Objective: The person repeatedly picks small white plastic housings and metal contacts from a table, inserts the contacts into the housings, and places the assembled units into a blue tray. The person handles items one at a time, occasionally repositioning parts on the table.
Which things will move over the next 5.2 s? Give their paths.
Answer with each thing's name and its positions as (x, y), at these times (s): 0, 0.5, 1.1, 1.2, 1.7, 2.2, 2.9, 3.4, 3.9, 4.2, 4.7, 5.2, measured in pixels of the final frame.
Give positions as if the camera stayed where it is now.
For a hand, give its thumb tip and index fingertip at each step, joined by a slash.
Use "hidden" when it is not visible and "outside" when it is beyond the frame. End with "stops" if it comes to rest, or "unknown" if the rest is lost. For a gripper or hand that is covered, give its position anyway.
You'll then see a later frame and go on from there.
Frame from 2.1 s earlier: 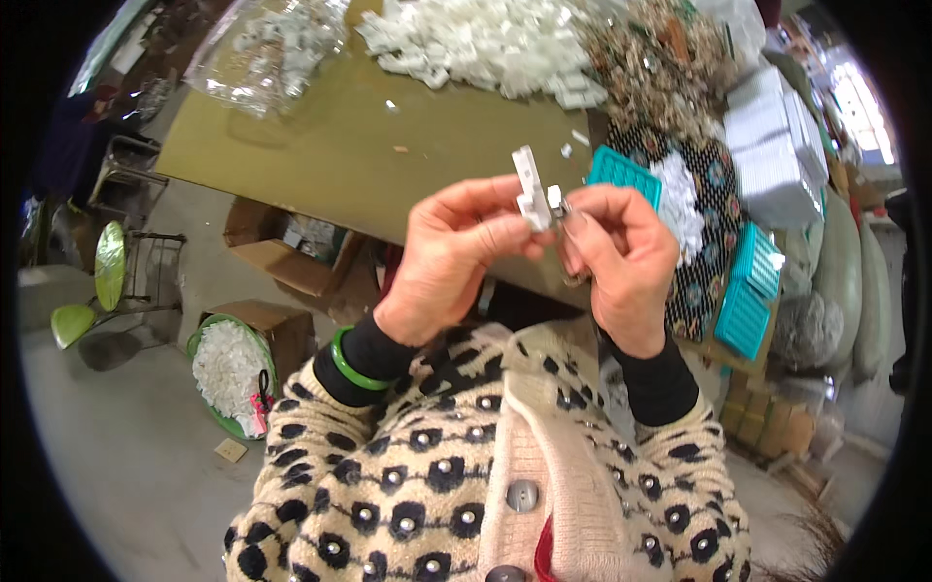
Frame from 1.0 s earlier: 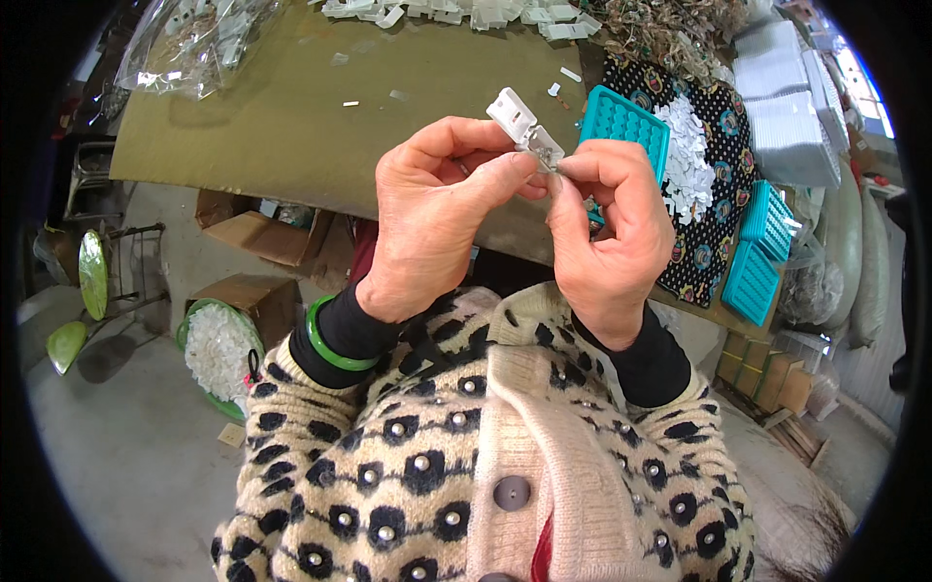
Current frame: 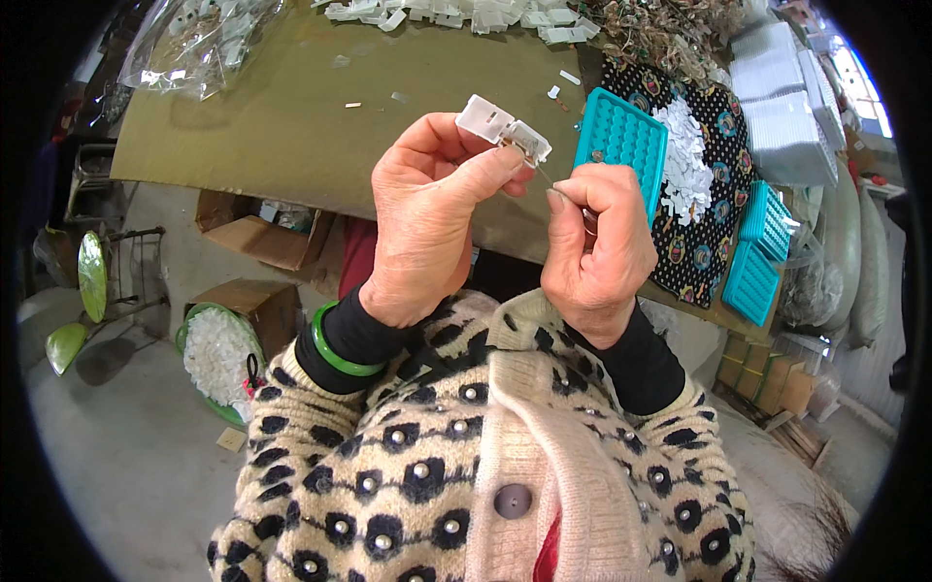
white hinged plastic housing: (504, 129) (473, 134) (460, 142) (458, 147) (445, 153) (500, 222) (550, 209) (566, 181) (568, 189) (567, 192) (545, 184) (563, 165)
small circuit contact with coiled wire: (520, 148) (491, 152) (480, 160) (478, 164) (461, 178) (500, 237) (543, 218) (561, 198) (558, 207) (554, 213) (542, 203) (554, 179)
small silver button batteries: hidden hidden hidden hidden hidden hidden (628, 180) (623, 187) (578, 200) (563, 218) (550, 206) (562, 191)
left hand: (510, 149)/(494, 129) (479, 155)/(464, 140) (465, 166)/(455, 137) (462, 167)/(459, 140) (447, 183)/(443, 138) (497, 238)/(504, 212) (548, 223)/(550, 205) (561, 211)/(562, 173) (560, 226)/(560, 186) (559, 233)/(557, 195) (534, 196)/(537, 184) (538, 181)/(553, 155)
right hand: (552, 189)/(565, 185) (515, 198)/(528, 184) (511, 179)/(517, 181) (505, 176)/(512, 184) (503, 210)/(496, 193) (610, 187)/(616, 180) (633, 191)/(635, 174) (628, 197)/(633, 186) (586, 216)/(589, 198) (580, 221)/(580, 210) (598, 170)/(598, 153) (587, 174)/(593, 160)

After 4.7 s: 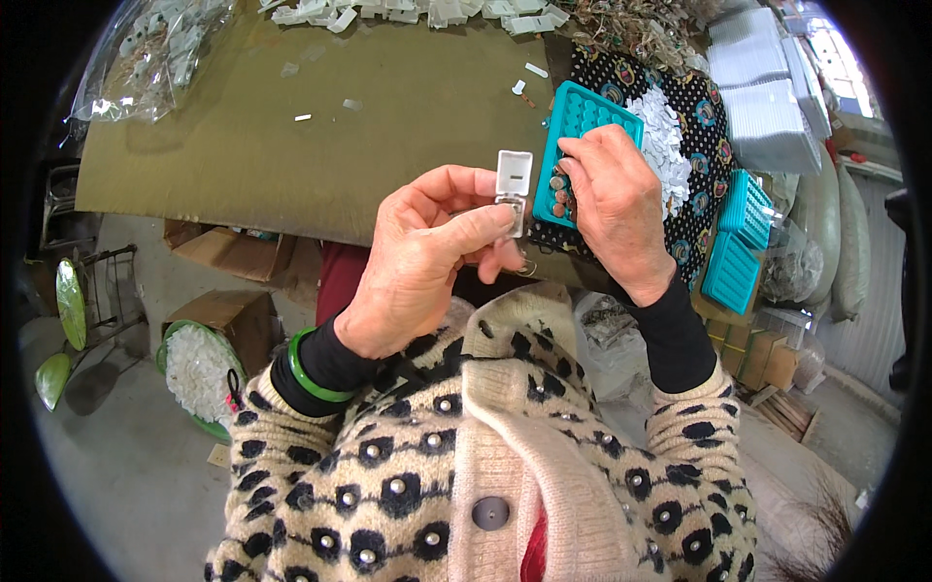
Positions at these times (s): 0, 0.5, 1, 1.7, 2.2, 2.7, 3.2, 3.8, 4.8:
white hinged plastic housing: (511, 192) (530, 169) (534, 175) (531, 211) (511, 226) (484, 239) (491, 252) (507, 256) (530, 238)
small circuit contact with coiled wire: (508, 212) (520, 185) (520, 194) (517, 227) (498, 231) hidden hidden hidden hidden
small silver button batteries: (517, 215) (529, 198) (525, 210) (525, 246) (505, 247) hidden hidden hidden hidden
small silver button battery: hidden (547, 177) (530, 195) (527, 232) (506, 232) hidden hidden hidden hidden
left hand: (499, 207)/(502, 191) (502, 190)/(518, 159) (505, 198)/(516, 172) (507, 235)/(509, 209) (479, 232)/(491, 213) (454, 220)/(469, 212) (459, 222)/(471, 237) (491, 226)/(492, 241) (517, 225)/(512, 216)
right hand: (568, 169)/(568, 151) (556, 179)/(562, 164) (538, 197)/(548, 185) (538, 210)/(531, 151) (531, 209)/(532, 191) (472, 250)/(471, 206) (469, 263)/(491, 227) (496, 265)/(520, 217) (645, 195)/(648, 192)

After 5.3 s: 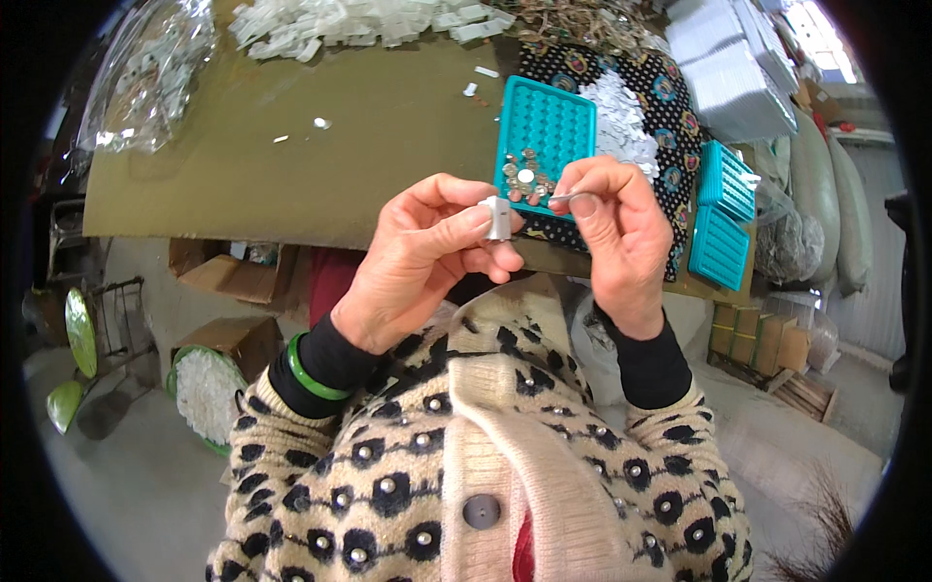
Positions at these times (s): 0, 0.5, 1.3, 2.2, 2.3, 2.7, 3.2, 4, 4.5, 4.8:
white hinged plastic housing: (497, 218) (479, 218) (482, 231) (457, 200) (451, 203) (429, 182) hidden hidden hidden (441, 80)
small white insulating tab: (561, 198) (502, 214) hidden hidden hidden hidden hidden hidden hidden hidden
small circuit contact with coiled wire: hidden hidden hidden outside outside (578, 61) (453, 171) (453, 196) (469, 208) (525, 165)
left hand: (474, 208)/(485, 192) (457, 204)/(474, 189) (467, 216)/(473, 205) (454, 176)/(469, 179) (452, 172)/(465, 181) (434, 129)/(459, 117) (429, 172)/(435, 152) (420, 186)/(427, 197) (437, 189)/(441, 217) (487, 83)/(478, 70)
right hand: (576, 197)/(578, 189) (507, 212)/(511, 207) (512, 218)/(517, 212) outside outside (596, 23)/(585, 66) (456, 183)/(468, 171) (480, 206)/(481, 199) (493, 217)/(499, 204) (539, 184)/(537, 171)

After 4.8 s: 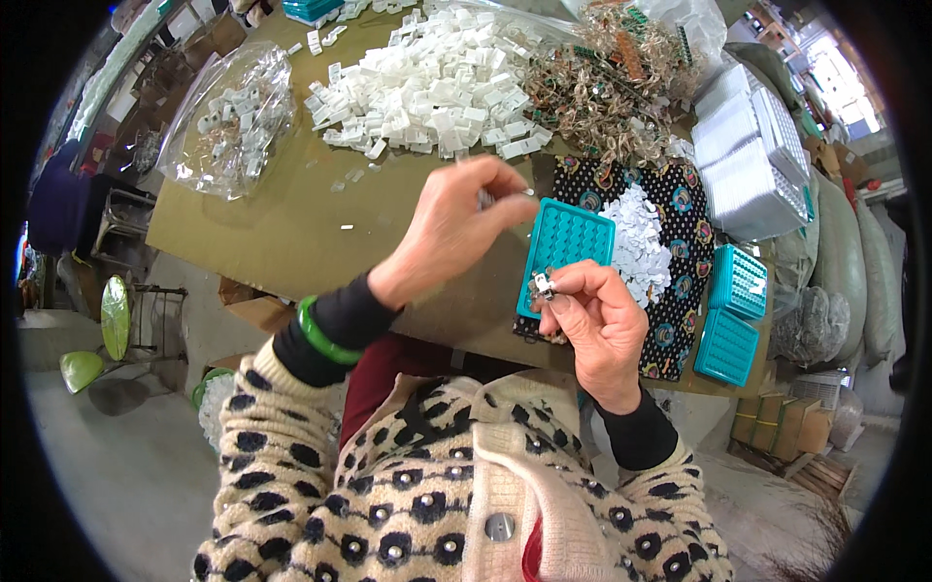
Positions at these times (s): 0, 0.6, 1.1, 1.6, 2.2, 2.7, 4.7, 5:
white hinged plastic housing: (485, 199) hidden hidden (436, 279) (434, 274) (438, 289) (480, 326) (486, 314)
small circuit contact with coiled wire: (543, 285) (557, 282) (513, 264) (485, 274) (480, 270) (485, 273) (499, 323) (504, 318)
white hinged plastic housing: hidden (492, 153) (475, 242) (477, 255) (467, 250) (476, 265) (502, 315) (509, 309)
left hand: (522, 206)/(516, 192) (492, 159)/(495, 142) (460, 267)/(472, 236) (470, 287)/(468, 254) (469, 272)/(463, 255) (475, 274)/(459, 268) (500, 328)/(501, 316) (508, 322)/(506, 307)
right hand: (552, 301)/(552, 290) (569, 290)/(567, 281) (524, 272)/(527, 266) (500, 278)/(501, 280) (505, 283)/(506, 281) (505, 295)/(507, 292) (593, 294)/(593, 289) (605, 296)/(607, 288)

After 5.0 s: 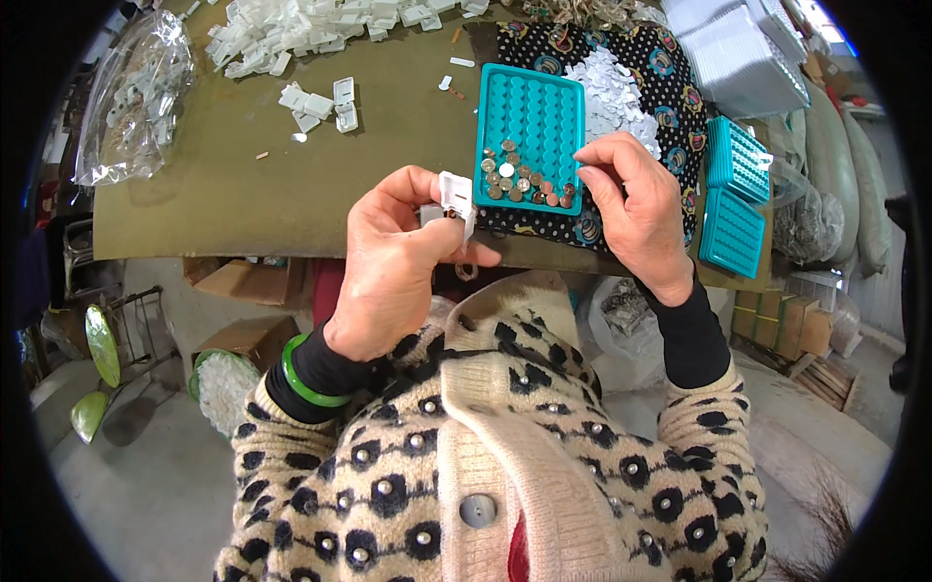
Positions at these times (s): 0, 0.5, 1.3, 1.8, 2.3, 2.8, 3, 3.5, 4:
white hinged plastic housing: (431, 214) (437, 215) (427, 225) (428, 233) (430, 243) (413, 244) (407, 246) (378, 219) (379, 229)
small circuit contact with coiled wire: (454, 215) (477, 207) (466, 209) (469, 205) (471, 200) (447, 192) (429, 188) (416, 199) (411, 217)
white hinged plastic housing: (459, 202) (477, 185) (472, 189) (454, 204) (471, 180) (442, 166) (430, 168) (422, 176) (419, 191)
small silver button batteries: (580, 164) (571, 187) (484, 196) (475, 197) (465, 198) (455, 199) (442, 200) hidden hidden
small silver button battery: hidden hidden hidden hidden hidden (472, 174) (460, 181) (425, 202) hidden
left hand: (462, 219)/(454, 200) (470, 215)/(473, 179) (469, 225)/(469, 185) (456, 222)/(452, 212) (448, 197)/(471, 179) (419, 197)/(443, 156) (409, 201)/(430, 162) (401, 212)/(412, 181) (402, 227)/(410, 204)
right hand: (584, 174)/(584, 163) (583, 196)/(578, 187) (497, 204)/(491, 184) (532, 167)/(518, 144) (522, 160)/(520, 150) (486, 176)/(485, 165) (467, 184)/(471, 167) (433, 197)/(433, 185) (416, 211)/(419, 156)

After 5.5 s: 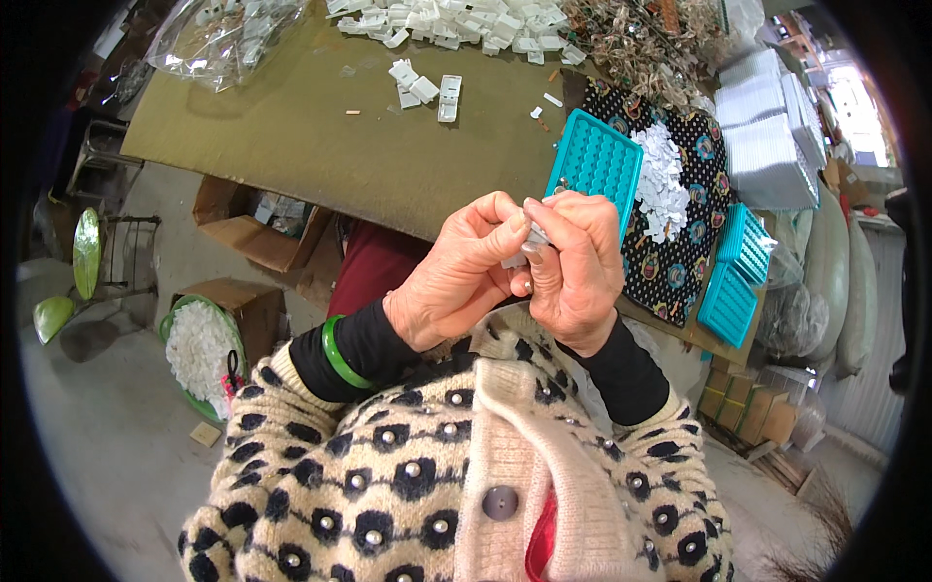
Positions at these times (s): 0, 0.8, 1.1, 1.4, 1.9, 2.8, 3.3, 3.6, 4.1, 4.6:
white hinged plastic housing: (513, 260) (473, 236) (474, 241) (474, 250) (512, 245) (490, 245) (485, 254) (474, 257) (400, 185) (435, 159)
white hinged plastic housing: (534, 237) (502, 243) (510, 246) (512, 262) (547, 257) (534, 256) (526, 265) (504, 260) hidden hidden
small white insulating tab: hidden hidden (650, 229) (661, 238) (585, 248) (543, 255) hidden hidden hidden hidden
white hinged plastic housing: (449, 99) (449, 99) (449, 99) (449, 99) (449, 99) (449, 99) (449, 99) (449, 99) (448, 87) (460, 126)
left hand: (512, 212)/(516, 221) (491, 240)/(497, 222) (496, 242)/(506, 225) (498, 257)/(507, 242) (535, 242)/(548, 234) (521, 241)/(534, 236) (519, 256)/(526, 252) (506, 252)/(514, 246) (435, 177)/(435, 168) (471, 153)/(480, 139)
right hand: (519, 244)/(526, 203) (651, 241)/(651, 227) (656, 234)/(656, 231) (668, 245)/(664, 237) (597, 250)/(597, 240) (554, 258)/(554, 249) (548, 271)/(548, 265) (532, 244)/(534, 240) (466, 121)/(467, 113) (528, 143)/(520, 128)

